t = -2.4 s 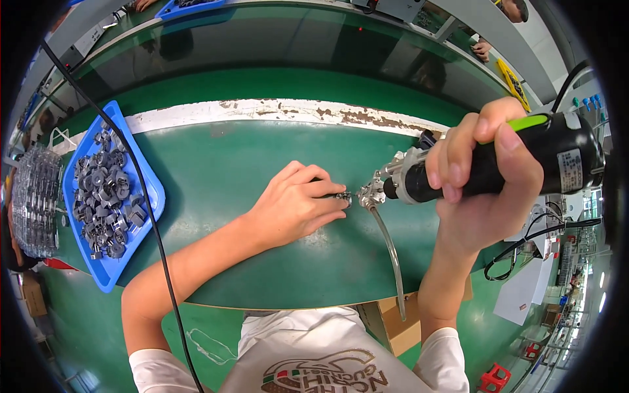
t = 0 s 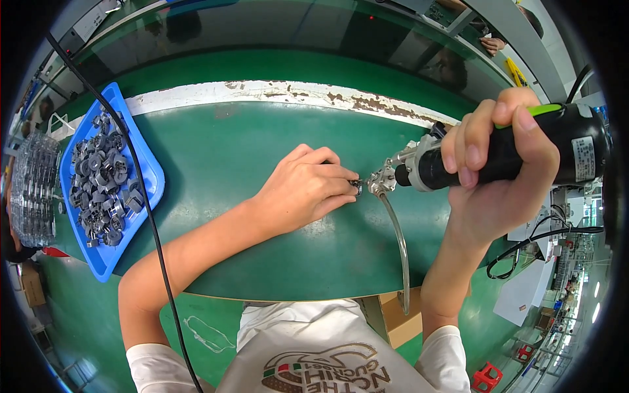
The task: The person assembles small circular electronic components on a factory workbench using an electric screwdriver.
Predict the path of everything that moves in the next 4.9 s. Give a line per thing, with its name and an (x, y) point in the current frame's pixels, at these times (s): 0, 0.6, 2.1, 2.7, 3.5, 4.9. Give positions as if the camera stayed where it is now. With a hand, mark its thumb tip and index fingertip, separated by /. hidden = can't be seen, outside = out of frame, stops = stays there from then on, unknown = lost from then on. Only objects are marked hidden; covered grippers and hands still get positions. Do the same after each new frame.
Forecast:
black electric screwdriver with green lever: (488, 155) (478, 120) (526, 158) (494, 156) hidden (534, 168)
small round grey and metal component: hidden (355, 186) (336, 187) (343, 192) stops
right hand: (525, 107)/(493, 108) (501, 64)/(467, 65) (561, 106)/(516, 68) (541, 99)/(500, 105) unknown

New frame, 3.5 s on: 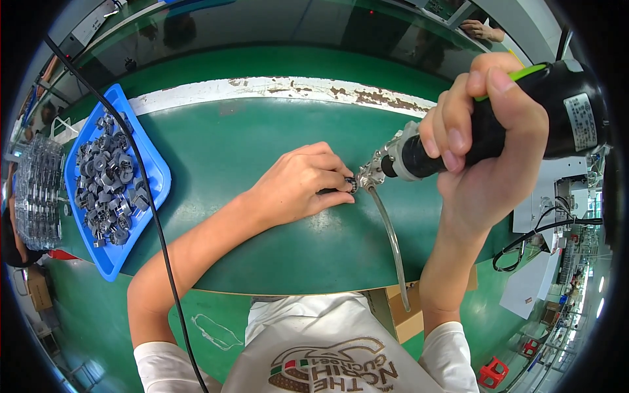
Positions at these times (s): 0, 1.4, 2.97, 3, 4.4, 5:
black electric screwdriver with green lever: hidden (537, 157) (544, 170) (544, 171) (498, 167) (491, 160)
small round grey and metal component: hidden hidden (225, 55) (238, 59) (367, 192) (369, 191)
left hand: (346, 201)/(345, 188) (342, 199)/(339, 189) (230, 60)/(222, 22) (241, 67)/(234, 26) (356, 204)/(360, 196) (355, 205)/(363, 198)

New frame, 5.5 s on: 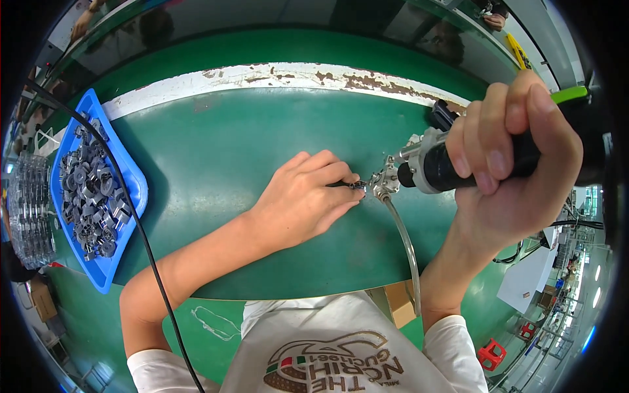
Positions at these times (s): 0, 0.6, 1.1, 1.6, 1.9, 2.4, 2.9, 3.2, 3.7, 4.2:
black electric screwdriver with green lever: (493, 157) (556, 207) (537, 197) (508, 197) (494, 194) (486, 191) (481, 189) (479, 185) (478, 175) (460, 164)
left hand: (346, 205)/(354, 197) (342, 202)/(349, 190) (342, 210)/(357, 157) (340, 206)/(338, 197) (345, 209)/(340, 199) (346, 209)/(339, 199) (346, 209)/(339, 199) (347, 209)/(340, 200) (347, 209)/(340, 199) (348, 212)/(340, 205)

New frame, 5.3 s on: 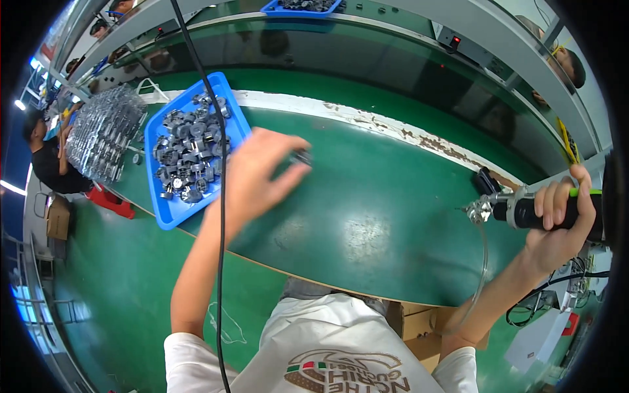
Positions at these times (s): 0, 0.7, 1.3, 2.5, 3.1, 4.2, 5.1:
black electric screwdriver with green lever: (545, 210) (539, 230) (546, 196) (505, 171) (502, 168) (523, 166) (495, 153)
small round grey and metal component: (303, 76) (303, 76) (404, 101) (421, 193) (419, 193) (415, 183) (412, 189)
left hand: (299, 169)/(301, 152) (285, 71)/(278, 43) (368, 110)/(370, 71) (405, 211)/(409, 204) (405, 211)/(409, 204) (394, 203)/(404, 181) (395, 207)/(398, 195)
right hand: (585, 189)/(570, 161) (571, 212)/(558, 200) (573, 158)/(556, 164) (541, 133)/(517, 139) (535, 126)/(512, 133) (566, 119)/(534, 90) (514, 98)/(501, 123)

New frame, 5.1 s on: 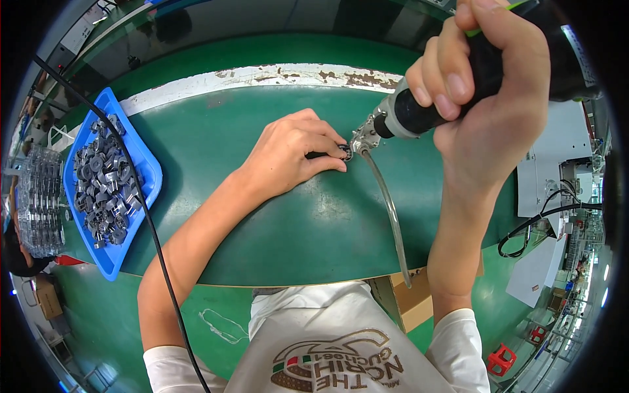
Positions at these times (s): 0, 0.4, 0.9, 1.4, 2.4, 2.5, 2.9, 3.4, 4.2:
black electric screwdriver with green lever: (467, 79) (456, 73) (447, 73) (429, 51) (530, 73) (531, 71) (536, 64) (543, 64) (500, 64)
small round grey and metal component: (345, 152) (347, 153) (348, 152) (348, 153) (185, 144) hidden hidden hidden hidden
small round grey and metal component: (133, 61) (133, 61) (133, 61) (133, 61) (133, 61) (133, 61) (133, 61) (215, 11) (335, 143)
left hand: (338, 168)/(339, 153) (341, 169)/(341, 153) (343, 169)/(343, 153) (344, 170)/(341, 154) (190, 155)/(183, 133) (132, 159)/(123, 143) (185, 65)/(177, 51) (225, 46)/(204, 24) (334, 162)/(341, 108)
right hand: outside/(469, 31) outside/(460, 28) outside/(452, 23) outside/(417, 11) unknown

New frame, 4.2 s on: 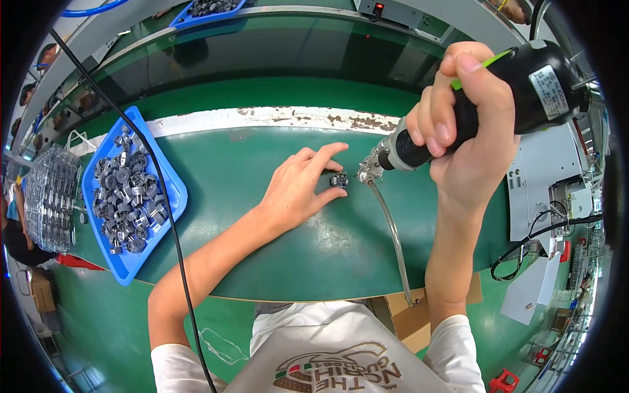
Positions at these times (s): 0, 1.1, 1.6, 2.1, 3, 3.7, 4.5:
black electric screwdriver with green lever: (464, 115) (419, 112) (406, 100) (439, 115) (432, 117) (424, 125) (427, 126)
left hand: (338, 196)/(345, 148) (339, 192)/(339, 184) (341, 193)/(339, 185) (337, 192)/(336, 185) (329, 201)/(330, 173) (336, 184)/(338, 168) (332, 179)/(328, 173)
right hand: (469, 50)/(440, 63) (426, 47)/(407, 68) (402, 40)/(405, 77) (482, 50)/(443, 49) (476, 45)/(438, 36) (483, 47)/(446, 38) (483, 46)/(446, 39)

